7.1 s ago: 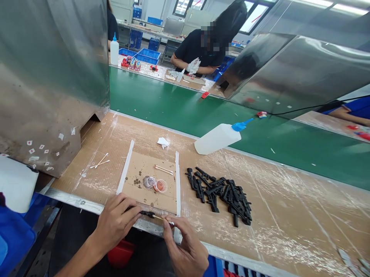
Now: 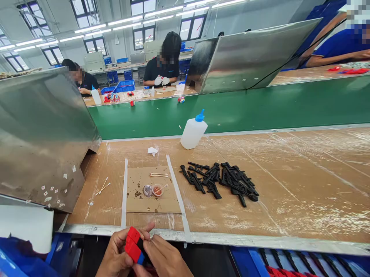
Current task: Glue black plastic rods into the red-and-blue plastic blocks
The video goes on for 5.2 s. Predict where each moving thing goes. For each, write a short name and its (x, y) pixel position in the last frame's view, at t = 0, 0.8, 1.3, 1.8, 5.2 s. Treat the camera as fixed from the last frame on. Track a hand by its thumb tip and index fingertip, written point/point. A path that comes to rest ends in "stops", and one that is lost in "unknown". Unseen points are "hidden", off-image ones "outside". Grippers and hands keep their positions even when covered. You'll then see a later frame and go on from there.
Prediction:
black plastic rod: (144, 249) (140, 251) (146, 241) (157, 260) hidden
red-and-blue plastic block: (134, 245) (132, 250) (133, 236) (138, 242) hidden
left hand: (128, 258)/(138, 234) (123, 273)/(137, 237) (132, 246)/(135, 219) (139, 258)/(137, 226) unknown
right hand: (141, 254)/(137, 250) (133, 257)/(136, 249) (142, 246)/(138, 229) (148, 256)/(142, 231) (253, 196)/(248, 190)

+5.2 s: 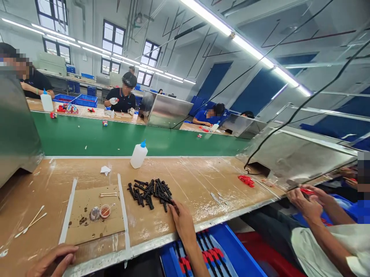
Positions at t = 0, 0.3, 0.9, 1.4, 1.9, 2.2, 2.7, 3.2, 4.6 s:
black plastic rod: (170, 202) (170, 203) (89, 256) stops
cotton swab: (109, 208) (109, 208) (109, 208) (107, 211) (116, 211) (118, 226) (110, 243) (109, 244) (104, 248)
right hand: (171, 204)/(169, 200) (170, 213)/(171, 209) (108, 246)/(106, 234) (107, 210)/(106, 209) (120, 212)/(122, 209) (121, 227)/(123, 224) (114, 246)/(114, 241) (113, 247)/(113, 243) (111, 252)/(107, 247)

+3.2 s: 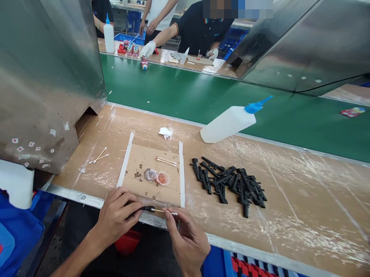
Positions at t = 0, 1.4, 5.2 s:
cotton swab: (164, 212) (162, 216) (167, 177)
left hand: (138, 206)/(145, 205) (139, 207)/(144, 206) (129, 227)/(130, 212)

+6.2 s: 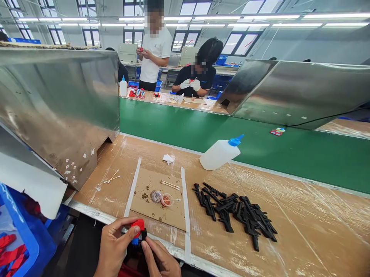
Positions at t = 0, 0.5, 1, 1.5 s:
black plastic rod: (144, 240) (154, 250) (152, 256) (153, 255)
red-and-blue plastic block: (138, 230) (144, 243) (143, 249) (145, 246)
left hand: (139, 226)/(139, 220) (147, 261)/(151, 231) (144, 267)/(150, 240) (142, 258)/(145, 229)
right hand: (143, 245)/(141, 235) (141, 255)/(145, 236) (147, 262)/(142, 247) (151, 259)/(148, 239)

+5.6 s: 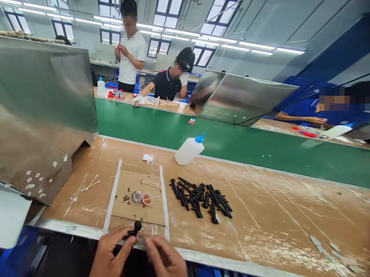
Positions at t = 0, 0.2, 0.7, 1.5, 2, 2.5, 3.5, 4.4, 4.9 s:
black plastic rod: (132, 232) (131, 225) (134, 228) (133, 228) (133, 228) (133, 228) (132, 228) (131, 224) (125, 224)
cotton swab: (152, 199) (152, 199) (153, 198) (154, 228) (152, 229) (150, 229) (147, 229) (154, 197) (154, 197)
left hand: (134, 239)/(139, 232) (127, 230)/(135, 222) (130, 230)/(138, 223) (132, 230)/(137, 224) (131, 229)/(137, 223) (131, 230)/(136, 223) (130, 229)/(136, 224) (126, 228)/(135, 220) (122, 225)/(124, 224)
right hand: (147, 240)/(143, 241) (160, 203)/(161, 197) (154, 199)/(154, 196) (156, 230)/(159, 228) (153, 232)/(155, 228) (152, 232)/(153, 230) (150, 230)/(149, 227) (165, 204)/(166, 195) (149, 236)/(146, 228)

